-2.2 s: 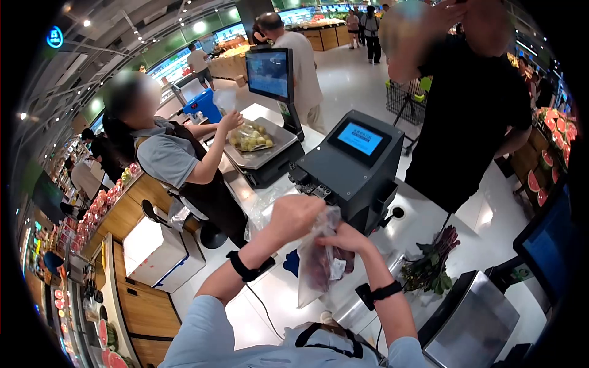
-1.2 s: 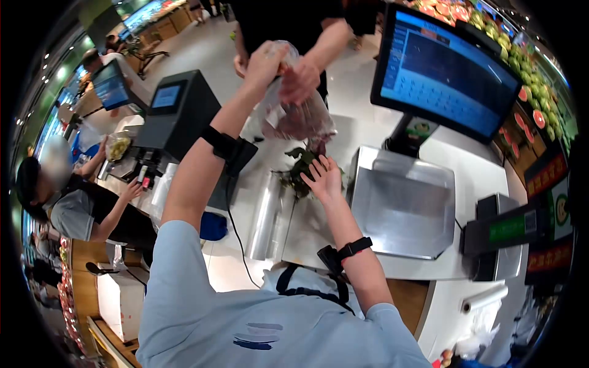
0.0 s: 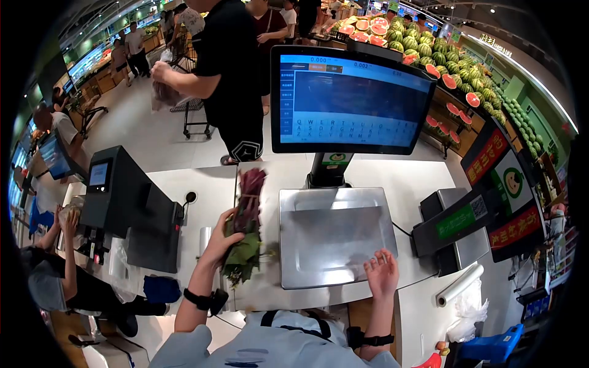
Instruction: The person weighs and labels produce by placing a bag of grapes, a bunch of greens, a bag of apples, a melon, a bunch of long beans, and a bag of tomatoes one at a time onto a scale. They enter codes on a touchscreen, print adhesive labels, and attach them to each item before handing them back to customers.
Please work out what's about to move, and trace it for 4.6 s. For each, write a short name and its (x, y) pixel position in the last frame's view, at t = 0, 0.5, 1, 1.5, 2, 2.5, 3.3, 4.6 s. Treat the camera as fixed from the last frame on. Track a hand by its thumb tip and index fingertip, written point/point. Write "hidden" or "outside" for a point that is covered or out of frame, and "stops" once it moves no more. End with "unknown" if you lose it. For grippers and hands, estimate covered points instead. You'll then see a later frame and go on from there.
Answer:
bunch of purple-stemmed greens: (245, 228) (334, 240) stops
roll of clear plastic bags: (205, 239) (205, 239) (205, 239) (206, 268) (206, 269) (203, 270) (184, 260) (193, 270)
clear plastic bag for the greens: hidden hidden hidden hidden (224, 271) (221, 270) (213, 271) (237, 284)
left hand: (244, 233)/(237, 207) (338, 247)/(335, 215) (233, 253)/(222, 236) (206, 282)/(191, 273) (205, 280)/(196, 274) (205, 279)/(192, 265) (193, 275)/(187, 259) (213, 255)/(206, 234)
right hand: (391, 253)/(382, 248) (407, 263)/(400, 259) (368, 270)/(352, 273) (247, 290)/(240, 291) (227, 261)/(226, 256) (264, 116)/(303, 93) (218, 249)/(219, 236) (270, 296)/(271, 297)

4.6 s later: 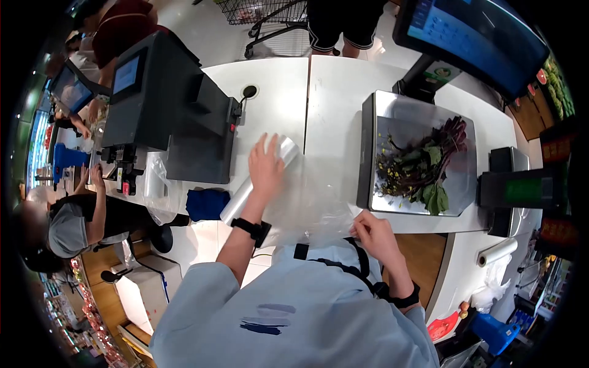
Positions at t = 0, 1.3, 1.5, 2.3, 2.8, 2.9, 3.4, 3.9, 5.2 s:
bunch of purple-stemmed greens: (425, 166) (425, 166) (425, 166) (425, 166) (425, 166) (425, 166) (428, 166) (391, 207) (357, 155)
roll of clear plastic bags: (258, 182) (240, 163) stops
clear plastic bag for the greens: (318, 202) (438, 250) (424, 241) (436, 201) (352, 178) (338, 163) (328, 176) (383, 139) (357, 67)
left hand: (283, 162)/(277, 135) (408, 199)/(404, 190) (387, 202)/(376, 183) (386, 180)/(372, 207) (241, 141)/(263, 156) (222, 139)/(245, 149) (337, 132)/(320, 132) (360, 107)/(352, 91) (302, 120)/(303, 111)
right hand: (359, 221)/(358, 223) (440, 201)/(450, 194) (441, 186)/(435, 188) (379, 214)/(378, 196) (431, 255)/(434, 240) (479, 187)/(475, 181) (442, 143)/(448, 140) (393, 210)/(403, 152) (367, 119)/(361, 106)

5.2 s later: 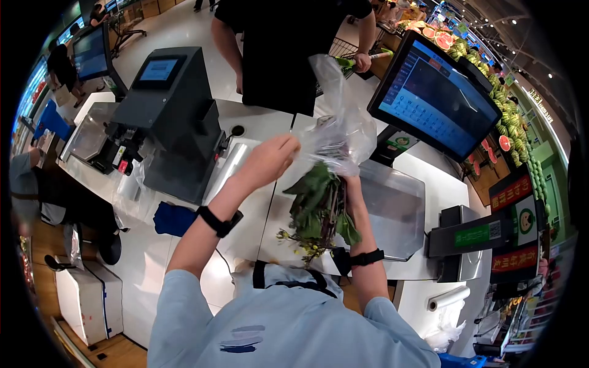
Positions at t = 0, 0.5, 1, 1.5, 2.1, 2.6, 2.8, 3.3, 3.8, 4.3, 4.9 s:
bunch of purple-stemmed greens: (324, 193) (338, 210) (306, 199) (291, 166) (283, 169) (293, 173) (290, 154) (365, 152) (334, 155) (361, 159) (435, 254)
clear plastic bag for the greens: (339, 124) (332, 144) (302, 162) (296, 169) (297, 165) (317, 161) (306, 150) (354, 157) (315, 155) (342, 154) (415, 253)
left hand: (290, 156)/(293, 149) (278, 140)/(273, 140) (270, 165)/(273, 153) (253, 137)/(254, 133) (232, 112)/(240, 107) (271, 166)/(294, 167) (284, 164)/(288, 153) (275, 149)/(297, 127) (311, 173)/(309, 170) (364, 186)/(337, 154) (421, 268)/(437, 257)
right hand: (336, 166)/(332, 158) (352, 185)/(335, 168) (316, 159)/(315, 159) (342, 178)/(342, 175) (361, 147)/(355, 148) (390, 88)/(387, 80) (361, 203)/(386, 180) (346, 217)/(347, 178) (335, 213)/(347, 177) (341, 240)/(362, 204) (432, 258)/(421, 241)

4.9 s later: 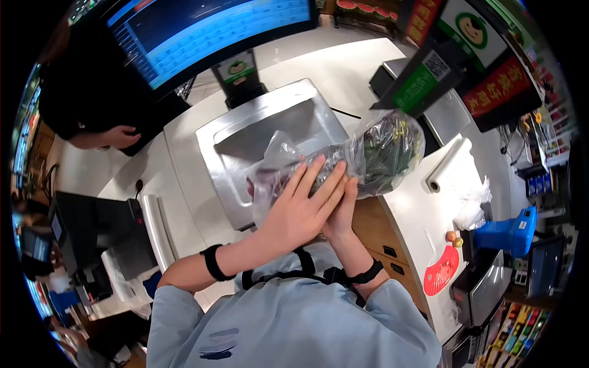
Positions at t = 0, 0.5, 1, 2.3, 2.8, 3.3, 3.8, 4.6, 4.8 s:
bunch of purple-stemmed greens: (345, 166) (289, 196) (288, 226) (204, 272) (140, 219) (125, 167) (110, 7) hidden hidden
clear plastic bag for the greens: (342, 166) (294, 203) (293, 230) (205, 274) (140, 219) (124, 161) (110, 7) hidden hidden
white price label for the greens: hidden hidden hidden (197, 259) (125, 201) (116, 155) hidden hidden hidden
left hand: (325, 206)/(338, 178) (286, 216)/(313, 160) (279, 239)/(271, 211) (184, 261)/(186, 260) (113, 209)/(117, 207) (112, 180)/(118, 181) (160, 257)/(165, 259) (165, 276)/(157, 270) (169, 278)/(157, 272)
right hand: (348, 172)/(322, 159) (298, 198)/(294, 197) (364, 166)/(366, 157) (191, 238)/(194, 225) (123, 196)/(124, 168) (144, 146)/(153, 139) (182, 146)/(179, 143) (194, 171)/(191, 174) (191, 176)/(188, 179)

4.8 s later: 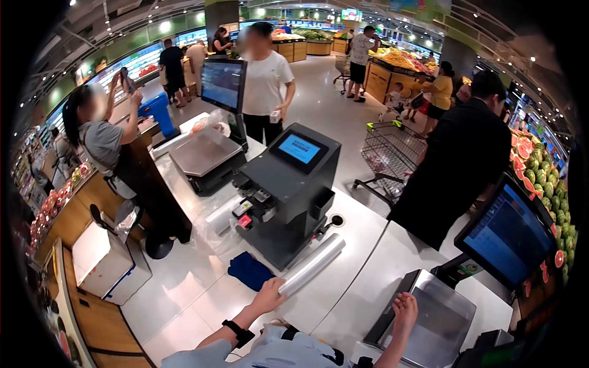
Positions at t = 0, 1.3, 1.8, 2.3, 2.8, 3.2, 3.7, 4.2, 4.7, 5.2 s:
roll of clear plastic bags: (311, 267) (328, 264) stops
bag of red grapes: hidden hidden (357, 131) (412, 217) (408, 264) (422, 288) (446, 326) (440, 325) (440, 325) (436, 333)
bag of apples: hidden (265, 104) (265, 104) (384, 233) (380, 266) (375, 266) (379, 263) (376, 257) stops
left hand: (285, 293)/(284, 279) (350, 264)/(347, 267) (348, 226)/(336, 204) (384, 219)/(369, 195) (391, 245)/(391, 235) (392, 254)/(394, 249) (404, 269)/(408, 256) (448, 269)/(455, 256) (490, 241)/(497, 230) (465, 326)/(466, 307)
right hand: (411, 295)/(405, 292) (419, 231)/(413, 227) (422, 216)/(421, 211) (417, 211)/(429, 197) (417, 246)/(418, 241) (441, 287)/(441, 281) (464, 326)/(464, 321) (469, 367)/(476, 365) outside outside

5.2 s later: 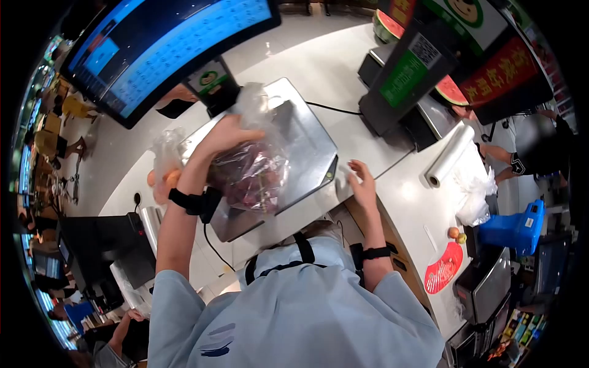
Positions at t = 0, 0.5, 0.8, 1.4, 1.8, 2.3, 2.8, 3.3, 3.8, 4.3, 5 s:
bag of red grapes: (250, 170) (238, 175) (232, 177) (247, 167) (246, 165) (234, 174) (222, 183) (153, 232) (144, 294) (129, 307) (132, 303)
white price label for the grapes: hidden (343, 176) (344, 177) (277, 164) (277, 160) (268, 181) hidden hidden hidden hidden hidden
left hand: (260, 131)/(247, 109) (208, 125)/(223, 124) (198, 128)/(215, 123) (220, 126)/(234, 119) (222, 125)/(236, 118) (224, 135)/(227, 114) (200, 139)/(208, 141) (87, 252)/(94, 261) (121, 274)/(121, 272) (99, 305)/(93, 303) (92, 303)/(91, 301)
right hand: (351, 172)/(354, 159) (337, 173)/(340, 163) (342, 174)/(344, 165) (282, 163)/(285, 163) (279, 143)/(297, 143) (226, 162)/(223, 133) (209, 176)/(214, 166) (171, 236)/(162, 223) (126, 277)/(114, 261) (110, 306)/(114, 309) (110, 299)/(116, 298)

